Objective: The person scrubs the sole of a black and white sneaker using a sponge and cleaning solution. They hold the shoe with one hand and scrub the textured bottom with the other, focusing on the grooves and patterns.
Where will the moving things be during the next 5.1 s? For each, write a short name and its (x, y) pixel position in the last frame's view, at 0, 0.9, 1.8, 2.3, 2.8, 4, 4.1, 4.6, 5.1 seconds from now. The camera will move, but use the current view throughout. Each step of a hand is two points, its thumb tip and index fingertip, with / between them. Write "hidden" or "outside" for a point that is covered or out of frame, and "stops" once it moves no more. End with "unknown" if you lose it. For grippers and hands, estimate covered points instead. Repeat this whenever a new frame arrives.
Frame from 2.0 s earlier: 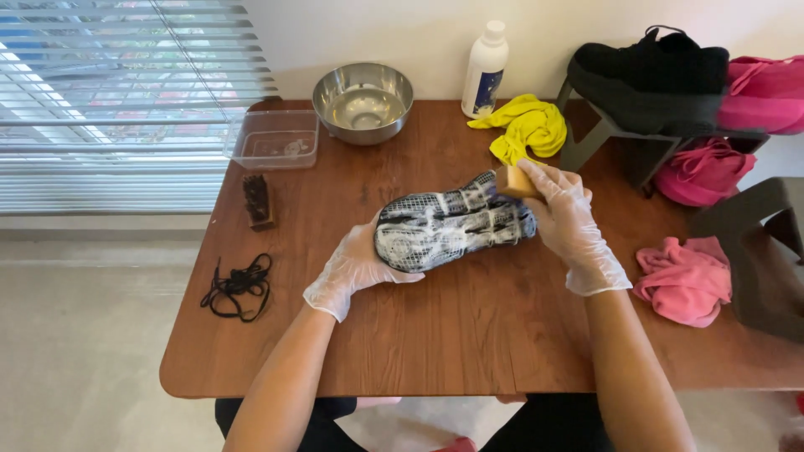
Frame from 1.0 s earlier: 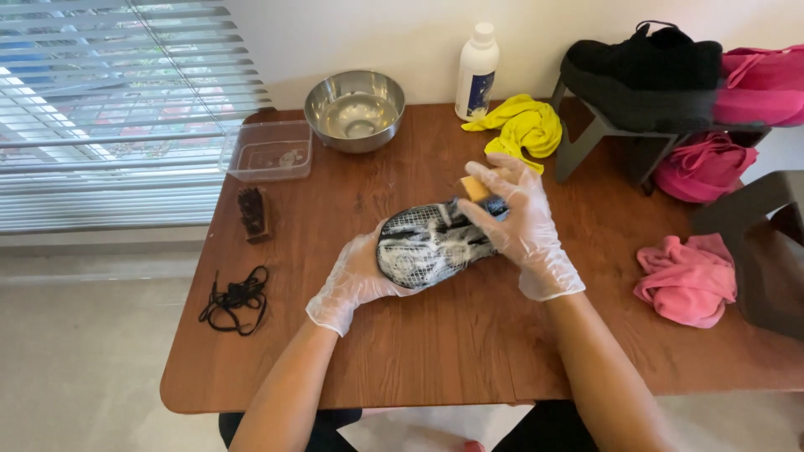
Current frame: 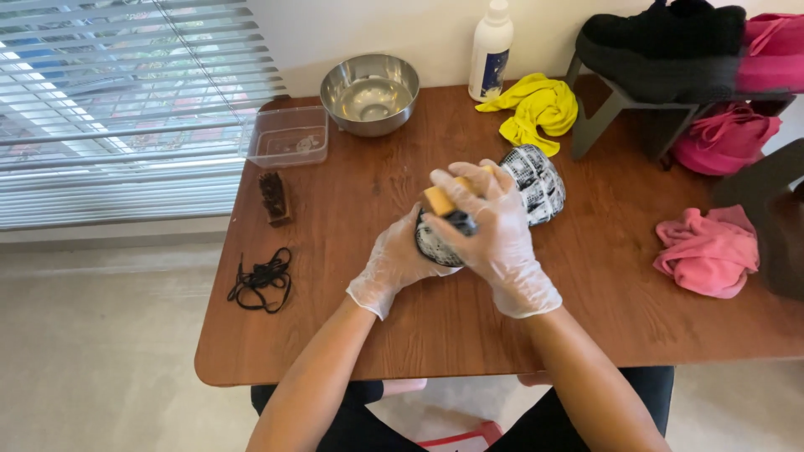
wooden scrub brush with blue bristles: (457, 197) (452, 192) (441, 194) (453, 192) (465, 191) (482, 184) (444, 203) (433, 190) (458, 177)
left hand: (457, 275)/(438, 216) (457, 275)/(441, 217) (452, 270)/(438, 212) (454, 276)/(434, 211) (449, 278)/(426, 204) (456, 270)/(429, 206) (454, 273)/(431, 208) (447, 271)/(433, 214) (456, 274)/(427, 204)
right hand: (431, 218)/(439, 174) (425, 212)/(428, 174) (414, 219)/(416, 184) (422, 209)/(428, 169) (433, 206)/(439, 168) (454, 206)/(468, 162) (424, 224)/(430, 177) (408, 220)/(405, 181) (430, 203)/(435, 161)

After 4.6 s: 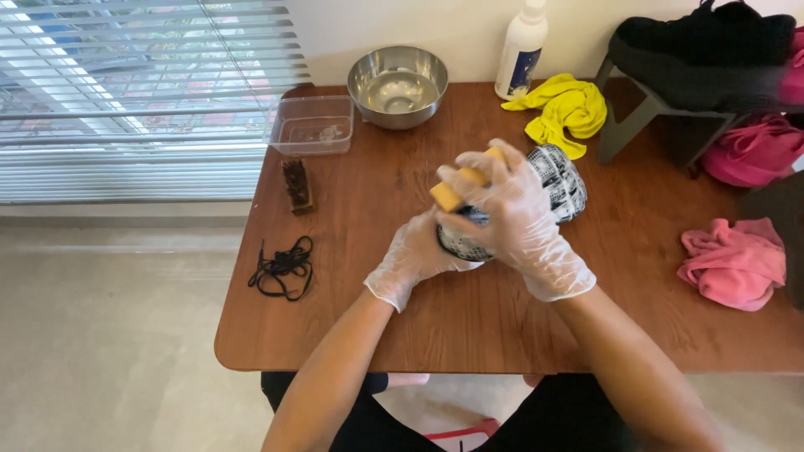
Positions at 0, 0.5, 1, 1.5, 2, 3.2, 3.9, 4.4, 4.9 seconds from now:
black and white soapy sneaker: (511, 203) (507, 203) (499, 203) (503, 203) (494, 209) stops
wooden scrub brush with blue bristles: (467, 183) (493, 171) (553, 159) (550, 171) (577, 159) (576, 160) (580, 159) (574, 154) (560, 154)
left hand: (473, 266)/(461, 207) (483, 269)/(455, 197) (480, 264)/(454, 195) (481, 265)/(458, 200) (457, 269)/(448, 194) (441, 268)/(438, 190) (452, 264)/(444, 182) (453, 256)/(445, 179) (446, 274)/(449, 188)
right hand: (439, 213)/(441, 173) (462, 196)/(472, 154) (518, 181)/(537, 142) (522, 185)/(541, 153) (554, 166)/(573, 140) (565, 159)/(572, 136) (568, 159)/(576, 134) (553, 157)/(569, 134) (535, 165)/(554, 134)

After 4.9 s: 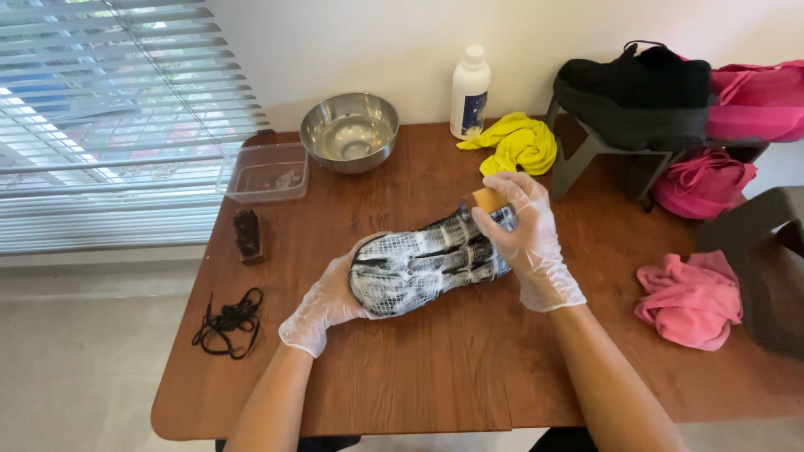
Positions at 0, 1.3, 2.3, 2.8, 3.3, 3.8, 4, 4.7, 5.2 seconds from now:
wooden scrub brush with blue bristles: (498, 201) (484, 216) (461, 233) (526, 206) (537, 206) (526, 207) (526, 201) (528, 209) (512, 210)
left hand: (389, 330)/(391, 239) (395, 327)/(392, 235) (389, 277)/(389, 237) (365, 241)/(377, 237) (363, 236)/(376, 234) (367, 235)/(380, 237) (367, 234)/(380, 237) (370, 240)/(379, 234) (365, 231)/(379, 237)
right hand: (474, 212)/(489, 181) (458, 230)/(478, 197) (433, 256)/(454, 220) (505, 214)/(537, 199) (518, 204)/(540, 186) (512, 203)/(525, 190) (515, 199)/(527, 192) (520, 209)/(536, 194) (506, 212)/(517, 177)

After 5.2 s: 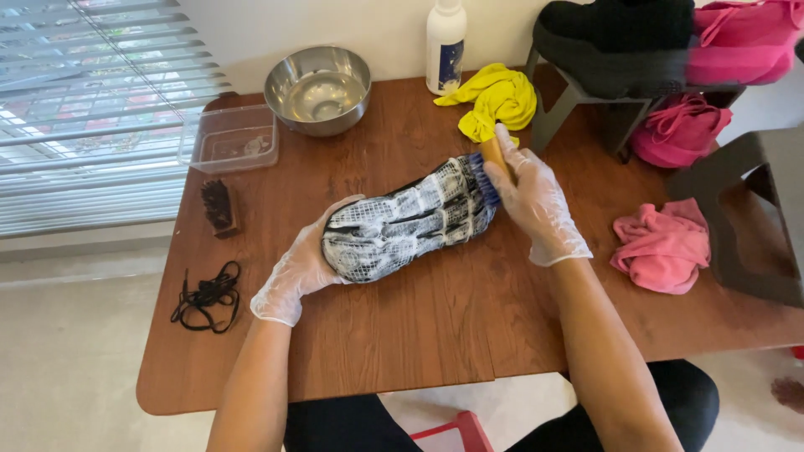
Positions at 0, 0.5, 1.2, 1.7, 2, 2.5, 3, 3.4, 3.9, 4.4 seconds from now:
black and white soapy sneaker: (410, 221) (405, 224) (409, 221) (416, 219) (417, 217) (415, 214) (415, 211) (410, 206) stops
wooden scrub brush with blue bristles: (492, 164) (463, 179) (484, 156) (479, 159) (406, 218) (415, 208) (494, 155) (476, 157) (462, 177) (474, 194)
left hand: (341, 194)/(356, 200) (371, 288)/(360, 199) (347, 209)/(359, 198) (353, 200)/(368, 197) (353, 198)/(369, 197) (386, 274)/(362, 193) (384, 261)/(361, 193) (377, 259)/(354, 202) (380, 251)/(353, 201) (389, 265)/(358, 203)
right hand: (486, 167)/(497, 130) (459, 183)/(468, 136) (475, 165)/(489, 129) (467, 169)/(484, 132) (405, 229)/(407, 192) (415, 224)/(432, 200) (479, 162)/(499, 139) (465, 177)/(481, 137) (457, 200)/(454, 162) (474, 213)/(459, 178)

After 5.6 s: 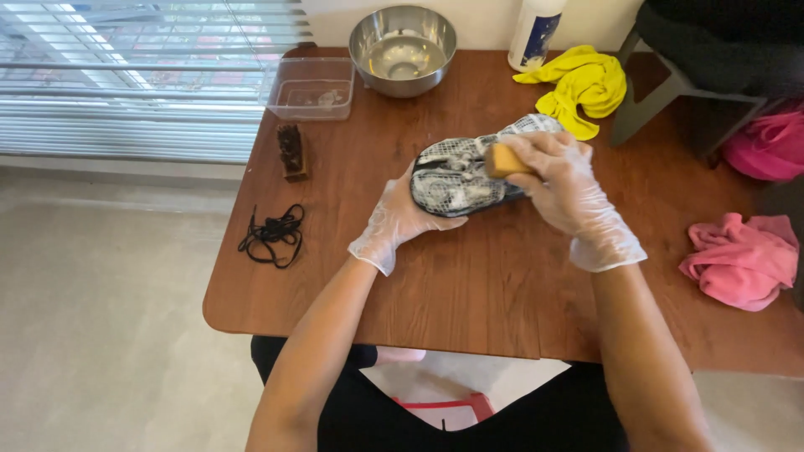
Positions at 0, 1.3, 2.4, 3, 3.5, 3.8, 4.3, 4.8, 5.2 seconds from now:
wooden scrub brush with blue bristles: (515, 159) (410, 169) (392, 168) (452, 182) (460, 183) (415, 192) (533, 149) (561, 165) (577, 168)
left hand: (463, 229)/(437, 176) (451, 236)/(432, 190) (456, 228)/(432, 167) (456, 230)/(433, 179) (458, 231)/(435, 177) (453, 228)/(439, 175) (450, 227)/(428, 174) (451, 232)/(428, 174) (445, 234)/(423, 176)
right hand: (504, 185)/(501, 144) (414, 193)/(407, 165) (388, 188)/(396, 166) (451, 207)/(439, 166) (455, 204)/(444, 168) (417, 208)/(402, 174) (525, 173)/(522, 136) (556, 185)/(550, 144) (576, 188)/(571, 149)

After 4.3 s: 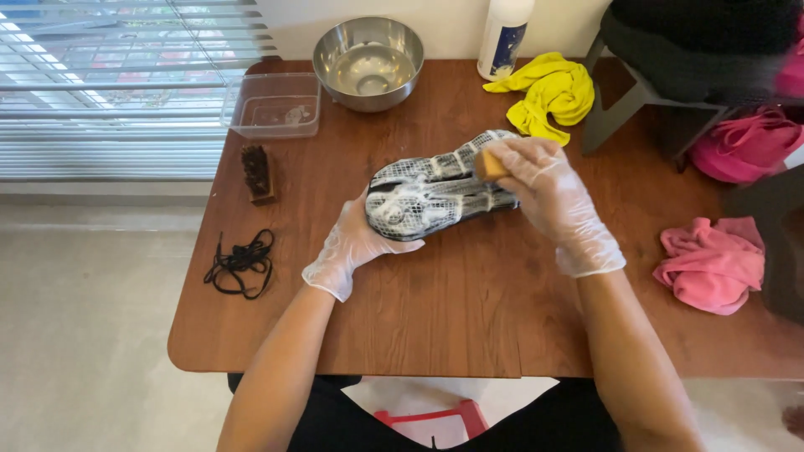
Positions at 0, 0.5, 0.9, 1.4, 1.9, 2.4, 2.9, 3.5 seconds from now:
wooden scrub brush with blue bristles: (500, 163) (529, 178) (546, 179) (538, 183) (551, 181) (517, 190) (551, 167) (568, 169)
left hand: (420, 249)/(396, 193) (421, 254)/(396, 192) (416, 256)/(391, 194) (413, 256)/(390, 193) (411, 255)/(389, 193) (411, 254)/(390, 192) (407, 254)/(386, 192) (401, 256)/(384, 194)
right hand: (494, 187)/(488, 150) (525, 198)/(516, 157) (546, 199)/(538, 160) (516, 203)/(515, 161) (522, 203)/(524, 166) (498, 207)/(493, 175) (525, 186)/(531, 151) (541, 184)/(546, 160)

